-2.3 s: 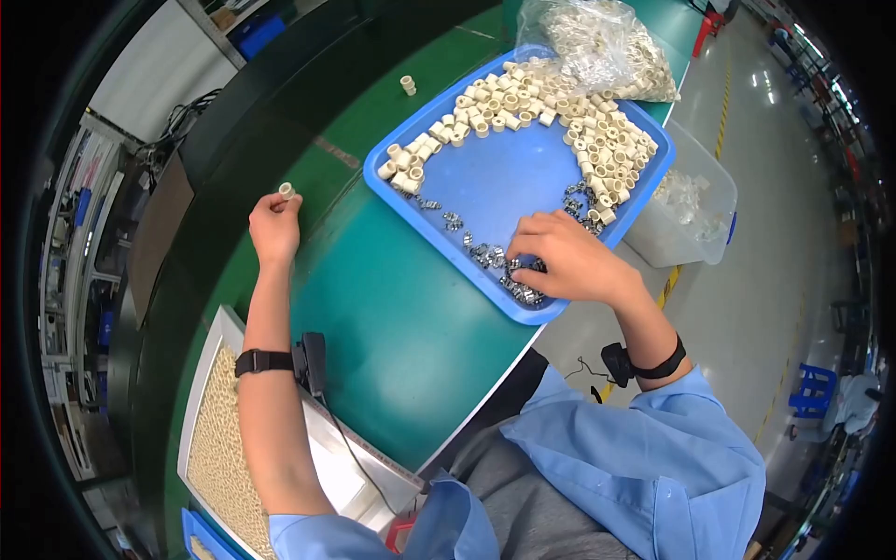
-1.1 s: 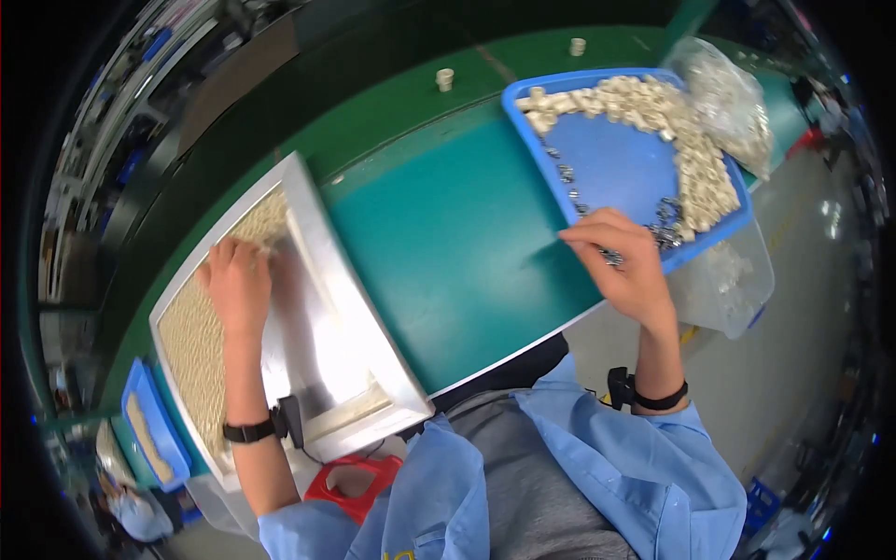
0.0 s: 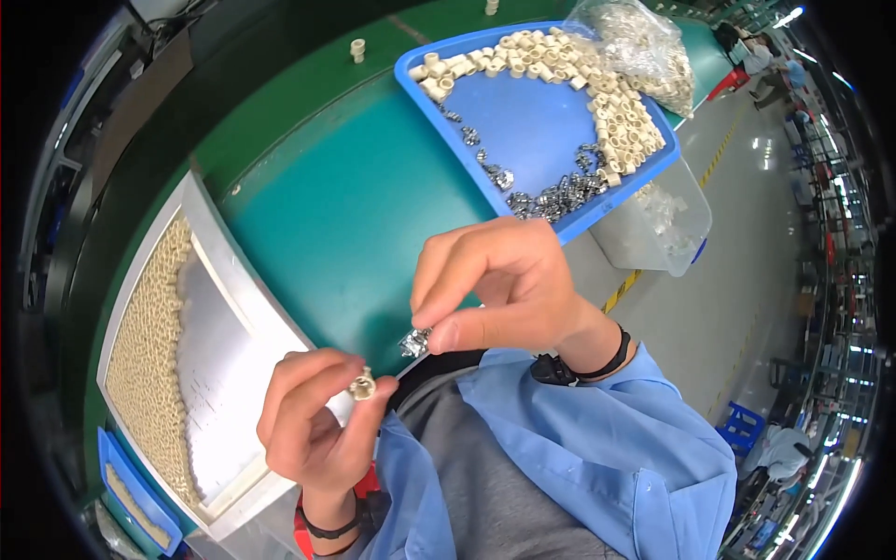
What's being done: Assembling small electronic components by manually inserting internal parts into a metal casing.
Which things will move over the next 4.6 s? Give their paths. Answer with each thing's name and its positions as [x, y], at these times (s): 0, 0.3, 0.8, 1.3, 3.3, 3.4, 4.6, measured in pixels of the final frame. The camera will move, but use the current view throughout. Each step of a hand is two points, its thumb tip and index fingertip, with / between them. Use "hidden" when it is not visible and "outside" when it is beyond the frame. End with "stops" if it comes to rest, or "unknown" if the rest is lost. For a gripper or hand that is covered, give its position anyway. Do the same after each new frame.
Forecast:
small cream plastic core: [363, 386] [365, 402] [363, 395] [325, 366] [397, 385] [397, 387] hidden
small metal contact clip: [414, 343] [377, 407] [366, 394] [328, 366] hidden hidden hidden
cream plastic socket sleeve: hidden hidden hidden hidden [422, 364] [422, 366] [330, 78]
left hand: [370, 375]/[341, 359] [380, 392]/[348, 382] [370, 386]/[343, 377] [347, 363]/[321, 355] [402, 373]/[380, 354] [403, 374]/[382, 356] [336, 92]/[330, 88]
right hand: [434, 345]/[429, 320] [395, 417]/[391, 403] [383, 407]/[380, 395] [377, 381]/[347, 352] [433, 379]/[401, 359] [432, 382]/[399, 362] [559, 208]/[556, 194]

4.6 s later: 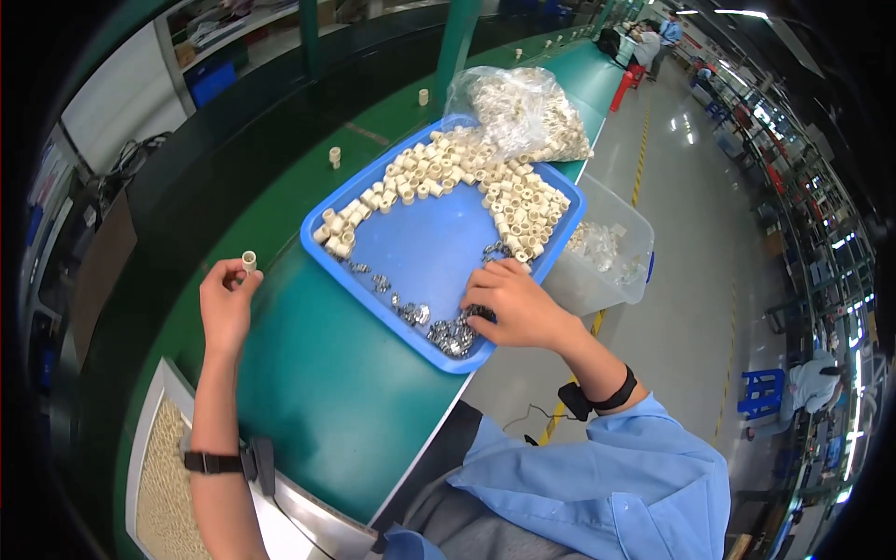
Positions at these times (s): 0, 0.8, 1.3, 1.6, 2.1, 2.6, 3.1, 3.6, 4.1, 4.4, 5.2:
cream plastic socket sleeve: [249, 260] [260, 239] [302, 216] stops
small metal contact clip: hidden hidden hidden hidden [431, 483] [433, 482] [435, 480] [442, 488] [449, 494] [428, 516] [354, 517]
small cream plastic core: hidden hidden hidden hidden hidden hidden hidden hidden hidden [298, 526] [355, 518]
left hand: [258, 273]/[252, 269] [257, 250]/[249, 247] [337, 429]/[329, 410] [365, 499]/[360, 487] [401, 534]/[404, 530] [416, 539]/[415, 534] [227, 548]/[219, 543] [191, 474]/[184, 475] [203, 487]/[199, 488] [302, 529]/[287, 525] [361, 525]/[340, 504]
right hand: [477, 320]/[470, 308] [465, 308]/[457, 303] [412, 430]/[398, 423] [399, 487]/[382, 488] [444, 482]/[431, 480] [444, 493]/[440, 489] [443, 477]/[437, 475] [454, 485]/[450, 483] [461, 491]/[453, 489] [445, 503]/[430, 504] [370, 511]/[360, 503]

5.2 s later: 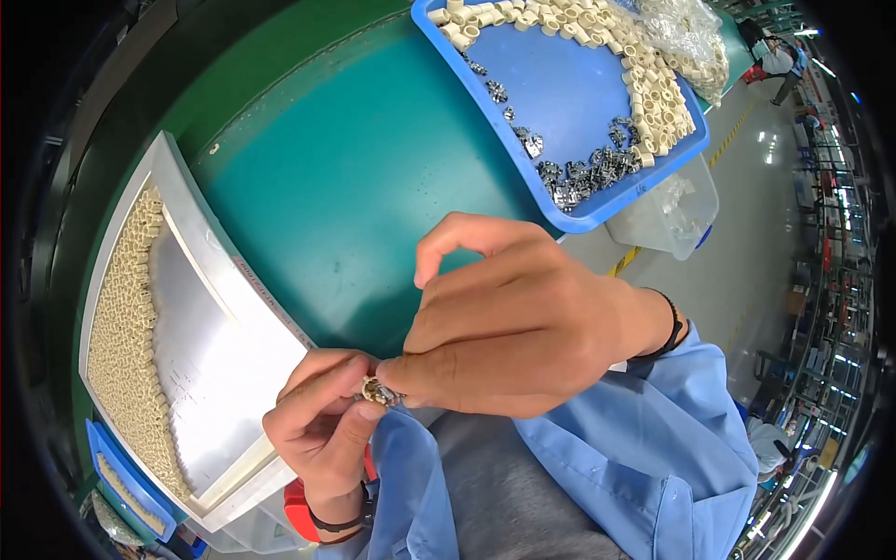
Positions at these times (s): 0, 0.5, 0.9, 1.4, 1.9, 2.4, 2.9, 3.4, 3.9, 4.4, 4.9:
small metal contact clip: [389, 396] [411, 401] [413, 404] [368, 396] [368, 372] [402, 362] [504, 308] hidden hidden hidden hidden
small cream plastic core: [374, 389] [395, 400] [400, 405] [358, 394] [367, 375] [398, 367] [490, 315] [491, 354] hidden hidden hidden
cream plastic socket sleeve: hidden hidden hidden hidden hidden [651, 65] [555, 271] [510, 342] [466, 242] [372, 50] outside
left hand: [378, 402]/[359, 365] [399, 415]/[381, 377] [405, 422]/[389, 382] [355, 400]/[339, 354] [371, 387]/[354, 351] [395, 374]/[390, 342] [484, 335]/[480, 291] [488, 369]/[490, 333] [444, 337]/[445, 300] [316, 129]/[311, 101] [363, 31]/[357, 26]
right hand: [417, 391]/[408, 375] [440, 400]/[441, 388] [442, 403]/[435, 391] [414, 402]/[375, 371] [630, 77]/[628, 67] [630, 71]/[622, 60] [580, 288]/[569, 271] [533, 361]/[520, 347] [477, 349]/[461, 330] [576, 179]/[576, 153] [576, 174]/[577, 167]

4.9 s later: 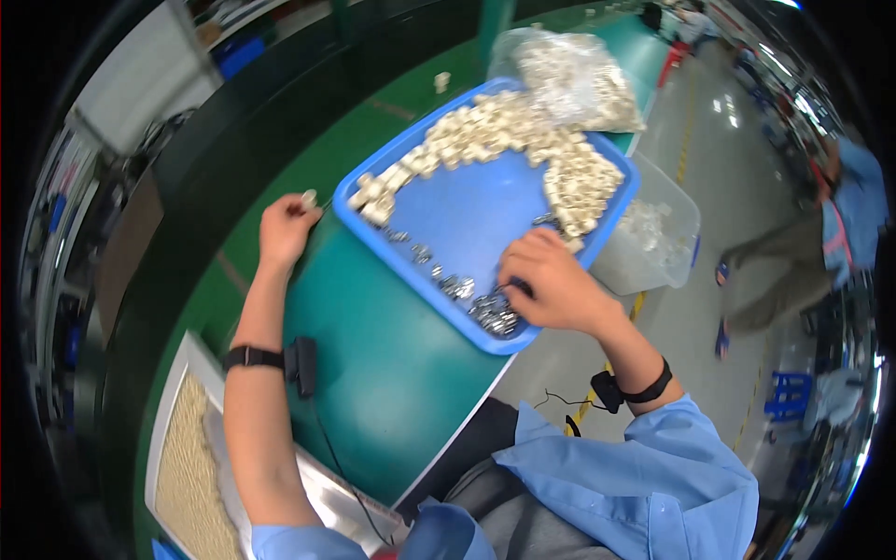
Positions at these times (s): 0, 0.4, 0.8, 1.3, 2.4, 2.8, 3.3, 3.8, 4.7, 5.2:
cream plastic socket sleeve: [308, 200] [342, 181] stops
small metal contact clip: hidden [496, 264] [425, 400] [375, 409] [335, 550] [336, 553] [349, 551] hidden hidden [350, 506]
small cream plastic core: hidden hidden hidden hidden [335, 543] [337, 546] [349, 549] [342, 537] [350, 515] [348, 508]
left hand: [316, 211]/[311, 206] [300, 211]/[280, 196] [195, 471]/[186, 461] [217, 466]/[211, 464] [335, 554]/[319, 534] [338, 557]/[325, 531] [345, 558]/[332, 532] [340, 548]/[328, 521] [353, 528]/[338, 505] [358, 519]/[337, 499]
right hand: [515, 289]/[512, 284] [516, 269]/[502, 260] [435, 395]/[422, 391] [391, 406]/[382, 406] [352, 544]/[342, 540] [353, 548]/[343, 545] [359, 549]/[346, 549] [360, 538]/[330, 538] [444, 154]/[453, 143] [457, 136]/[444, 130]

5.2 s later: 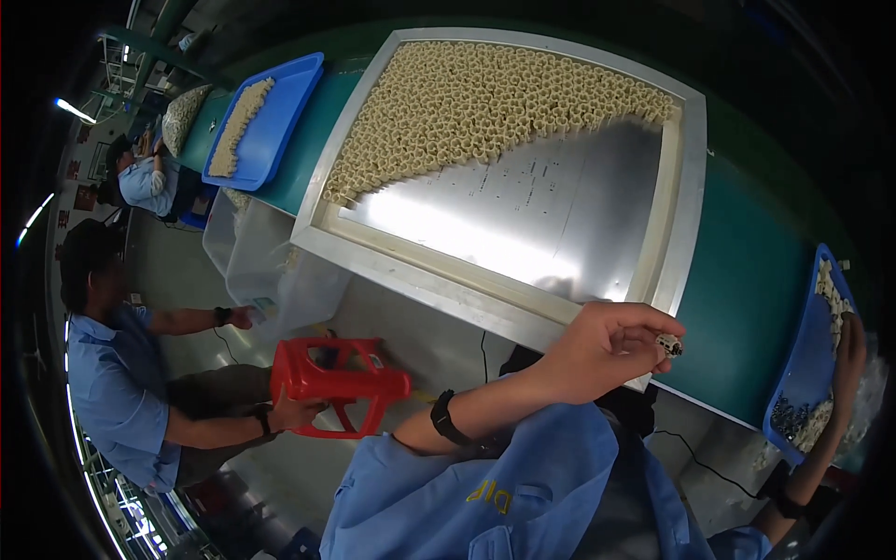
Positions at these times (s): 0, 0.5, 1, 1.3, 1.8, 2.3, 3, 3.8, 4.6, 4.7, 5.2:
small metal contact clip: [675, 347] [630, 359] [634, 381] hidden hidden hidden hidden hidden hidden hidden hidden
small cream plastic core: [668, 344] [618, 356] [624, 379] [632, 394] [673, 388] [635, 332] [594, 336] [551, 339] [574, 344] [576, 343] hidden
cream plastic socket sleeve: hidden [681, 345] [585, 348] [564, 369] [694, 377] [661, 334] [556, 358] [481, 359] [515, 362] [519, 361] [595, 306]
left hand: [649, 356]/[679, 332] [616, 371]/[638, 340] [611, 391]/[628, 359] [618, 397]/[635, 378] [654, 386]/[678, 363] [629, 355]/[648, 310] [566, 358]/[584, 318] [551, 367]/[567, 314] [583, 378]/[588, 324] [586, 378]/[590, 322] [685, 333]/[680, 284]
right hand: [846, 328]/[846, 314] [704, 374]/[716, 340] [655, 397]/[670, 365] [654, 418]/[674, 397] [671, 401]/[694, 387] [636, 351]/[645, 336] [569, 348]/[553, 324] [563, 347]/[553, 326] [586, 355]/[586, 335] [589, 354]/[590, 334] [672, 322]/[682, 297]

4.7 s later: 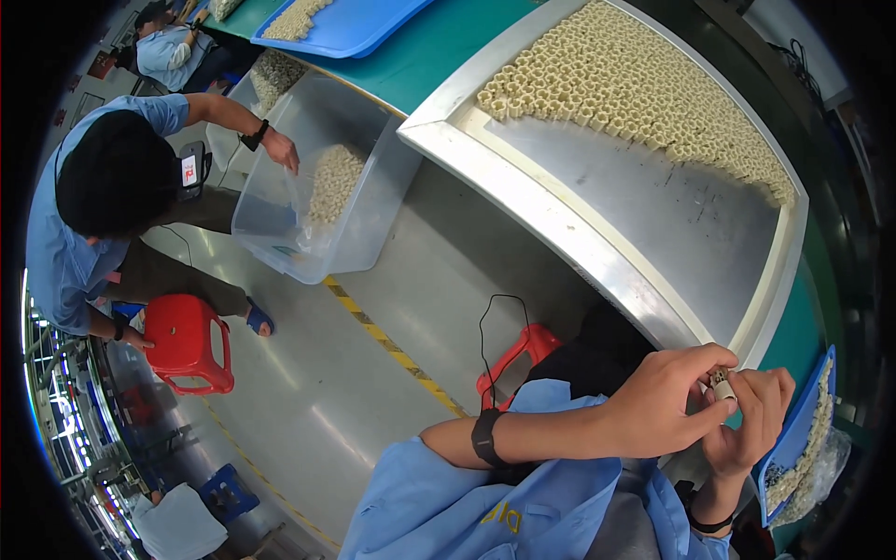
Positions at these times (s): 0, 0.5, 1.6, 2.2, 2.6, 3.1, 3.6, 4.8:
cream plastic socket sleeve: [724, 391] [768, 376] [850, 289] [835, 279] [821, 313] stops
left hand: [724, 408]/[735, 362] [777, 388]/[782, 350] [750, 326]/[739, 311] [781, 347]/[788, 326] [779, 303]/[779, 285] [737, 267]/[735, 240] [682, 228]/[687, 205] [717, 174]/[724, 165]
right hand: [717, 387]/[738, 373] [761, 376]/[782, 361] [849, 284]/[849, 294] [834, 277]/[835, 278] [858, 373]/[857, 372] [798, 447]/[799, 444] [750, 435]/[749, 432] [760, 461]/[757, 468]

